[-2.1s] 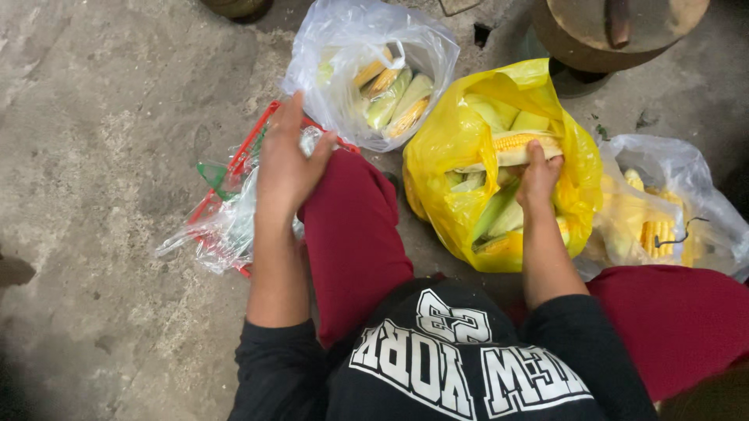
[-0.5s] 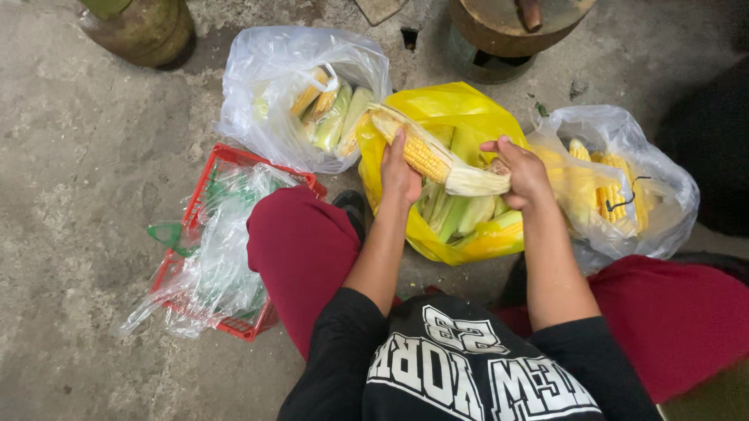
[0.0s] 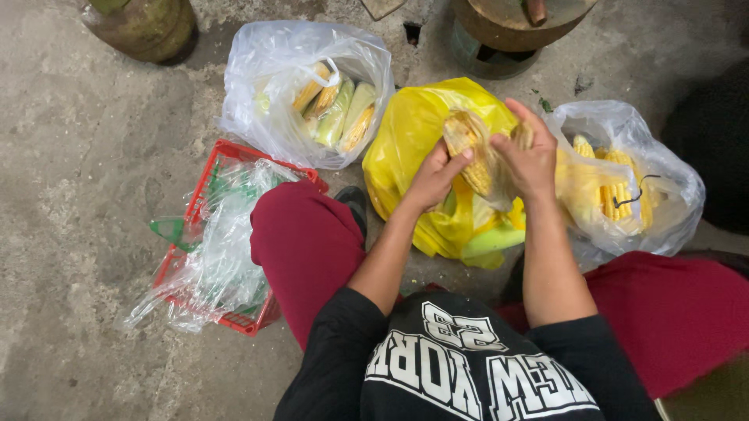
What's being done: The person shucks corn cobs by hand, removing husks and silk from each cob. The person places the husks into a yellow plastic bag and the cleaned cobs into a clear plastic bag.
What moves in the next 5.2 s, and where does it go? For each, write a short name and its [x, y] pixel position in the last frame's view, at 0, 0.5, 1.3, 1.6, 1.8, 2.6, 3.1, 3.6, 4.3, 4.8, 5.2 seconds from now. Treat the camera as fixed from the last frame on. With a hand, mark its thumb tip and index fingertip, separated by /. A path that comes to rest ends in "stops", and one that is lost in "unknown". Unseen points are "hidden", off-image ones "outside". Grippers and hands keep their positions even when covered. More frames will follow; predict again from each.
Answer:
corn cob with pale husk and blemished tip: [470, 154] [474, 166] [383, 139] [382, 142] [395, 141] [399, 123] [344, 63] [367, 90] [433, 122] [426, 113] [457, 135]
yellow plastic bag: [445, 171] [445, 171] [445, 171] [445, 171] [445, 171] [445, 171] [460, 153] [468, 156] stops
unhusked green corn cob: [493, 242] [493, 242] [493, 242] [493, 242] [493, 242] [498, 231] [473, 151] [445, 164] stops
pale corn husk: [503, 181] [478, 205] [440, 174] [457, 184] [469, 184] [475, 173] [457, 98] [411, 131] [468, 176] [475, 178] [486, 188]
left hand: [468, 155]/[468, 133] [486, 172]/[474, 133] [388, 123]/[363, 115] [388, 127]/[363, 121] [399, 127]/[375, 119] [403, 113]/[380, 100] [347, 47]/[317, 38] [386, 85]/[349, 61] [451, 122]/[428, 92] [429, 106]/[414, 83] [469, 136]/[452, 101]
right hand: [494, 136]/[510, 106] [490, 143]/[488, 134] [449, 209]/[442, 185] [517, 193]/[517, 172] [516, 224]/[528, 241] [507, 211]/[510, 218] [494, 153]/[485, 153] [515, 185]/[535, 148] [536, 104]/[546, 99] [475, 141]/[481, 135] [473, 134]/[478, 123]

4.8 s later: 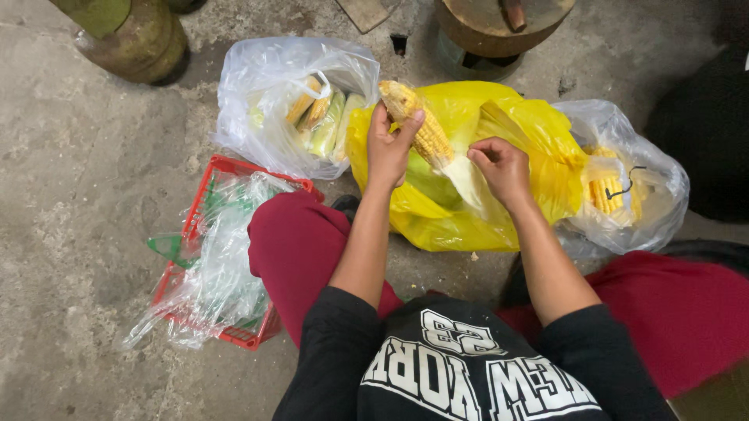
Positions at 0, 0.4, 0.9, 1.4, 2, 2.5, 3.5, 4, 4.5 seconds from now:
corn cob with pale husk and blemished tip: [417, 124] [448, 144] [440, 148] [431, 130] [376, 103] [428, 119] [432, 123] [465, 143] [426, 130]
pale corn husk: [467, 185] [484, 191] [486, 181] [492, 172] [491, 176] [492, 196] stops
left hand: [420, 117]/[404, 95] [460, 145]/[441, 111] [452, 145]/[433, 117] [439, 124]/[415, 96] [355, 94]/[342, 93] [420, 103]/[404, 93] [418, 112]/[385, 73] [458, 139]/[434, 91] [438, 128]/[426, 93]
right hand: [466, 149]/[471, 143] [464, 142]/[467, 132] [481, 152]/[486, 118] [467, 174]/[483, 138] [494, 160]/[495, 151] [481, 160]/[482, 143] [484, 154]/[470, 146] [489, 147]/[488, 137] [490, 192]/[485, 173]

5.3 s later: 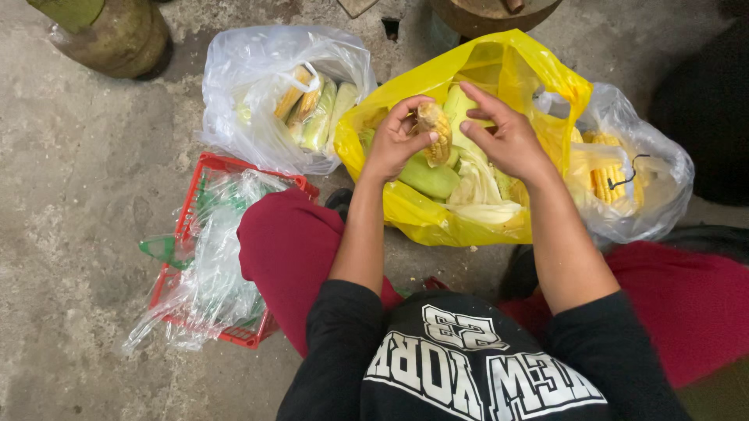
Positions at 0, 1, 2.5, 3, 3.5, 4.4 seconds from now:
left hand: [434, 140]/[429, 105] [444, 151]/[437, 112] [425, 144]/[420, 113] [426, 137]/[411, 119] [429, 148]/[423, 128] [433, 154]/[414, 112]
right hand: [464, 127]/[463, 93] [442, 137]/[448, 128] [447, 154]/[463, 141] [448, 142]/[466, 140] [440, 149]/[443, 147] [461, 164]/[473, 130]

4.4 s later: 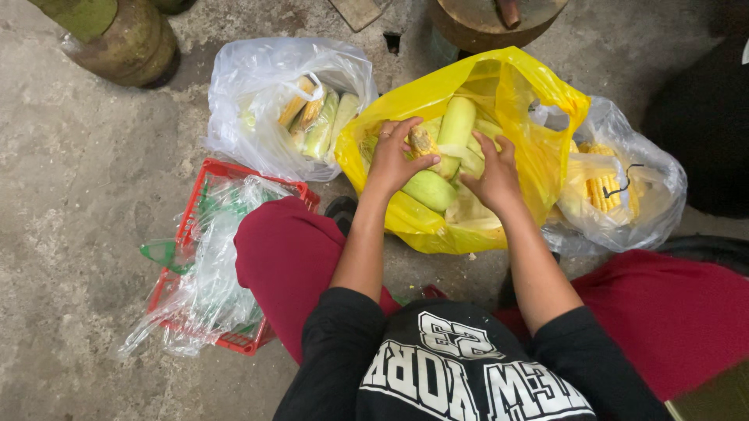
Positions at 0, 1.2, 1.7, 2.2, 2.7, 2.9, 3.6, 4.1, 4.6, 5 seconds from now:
corn cob with pale husk and blemished tip: [424, 141] [426, 139] [424, 129] [429, 118] [456, 149] [453, 147] [460, 152] [439, 142] [440, 150] [451, 153]
left hand: [437, 161]/[419, 120] [406, 129]/[403, 101] [382, 118]/[378, 88] [398, 115]/[397, 94] [456, 152]/[454, 122] [453, 151]/[452, 121] [470, 163]/[456, 117] [451, 141]/[439, 119] [445, 137]/[436, 115] [450, 136]/[453, 122]
right hand: [463, 171]/[476, 139] [465, 149]/[471, 135] [493, 140]/[488, 141] [471, 158]/[472, 137] [474, 146]/[477, 134] [500, 128]/[501, 123] [472, 142]/[478, 132] [466, 170]/[488, 131] [498, 139]/[508, 129] [479, 141]/[482, 141]

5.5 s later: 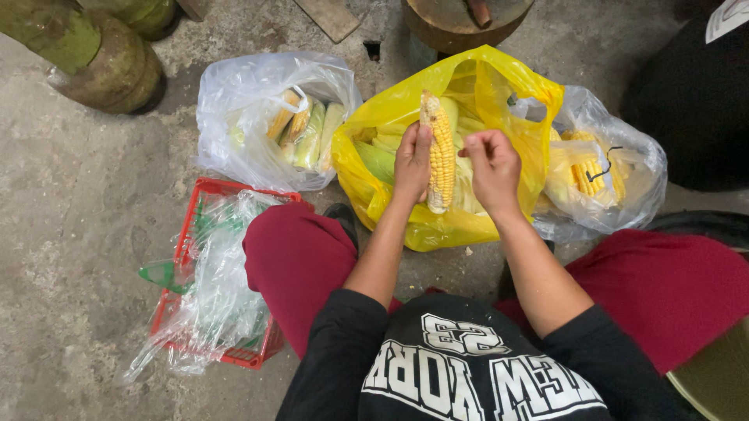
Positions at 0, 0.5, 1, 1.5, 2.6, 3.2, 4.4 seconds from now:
corn cob with pale husk and blemished tip: [439, 152] [451, 163] [449, 161] [436, 149] [591, 145] [590, 132] [590, 132]
unhusked green corn cob: [379, 163] [379, 163] [379, 163] [379, 163] [379, 163] [415, 170] [447, 113]
left hand: [423, 131]/[436, 127] [442, 137]/[459, 137] [436, 131]/[456, 137] [412, 128]/[441, 123] [419, 132]/[417, 128] [424, 176]/[414, 151] [406, 164]/[355, 161]
right hand: [468, 138]/[471, 146] [483, 127]/[481, 123] [484, 134]/[486, 135] [460, 149]/[480, 114] [591, 165]/[611, 143] [506, 126]/[497, 129] [417, 198]/[428, 172]

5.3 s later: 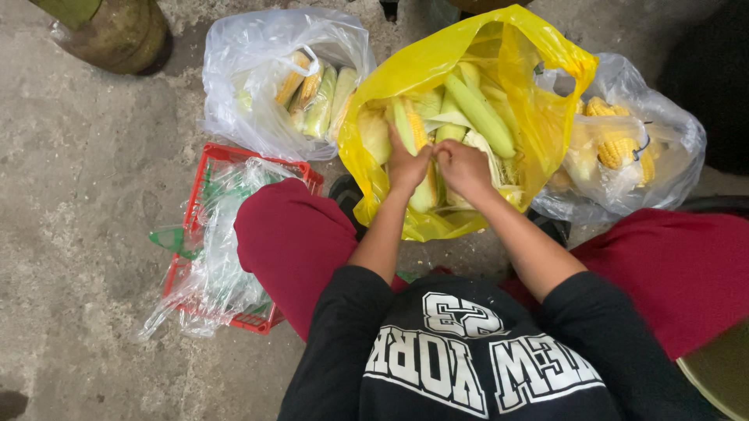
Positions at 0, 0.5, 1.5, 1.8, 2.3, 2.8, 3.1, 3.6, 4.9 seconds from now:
large yellow corn cob with green husk: [414, 150] [459, 149] [460, 160] [456, 172] [496, 121] [491, 125] [479, 133] [453, 141] [344, 69]
left hand: [430, 146]/[387, 122] [451, 122]/[461, 118] [452, 121]/[469, 131] [458, 127]/[472, 129] [454, 117]/[480, 118] [447, 118]/[410, 96] [474, 58]/[408, 20] [424, 85]/[398, 95] [256, 0]/outside
right hand: [441, 151]/[436, 152] [485, 93]/[470, 104] [497, 81]/[461, 84] [483, 101]/[444, 109] [583, 53]/[561, 70] [590, 67]/[560, 90] [554, 97]/[518, 118] [574, 88]/[531, 133] [518, 105]/[516, 121]

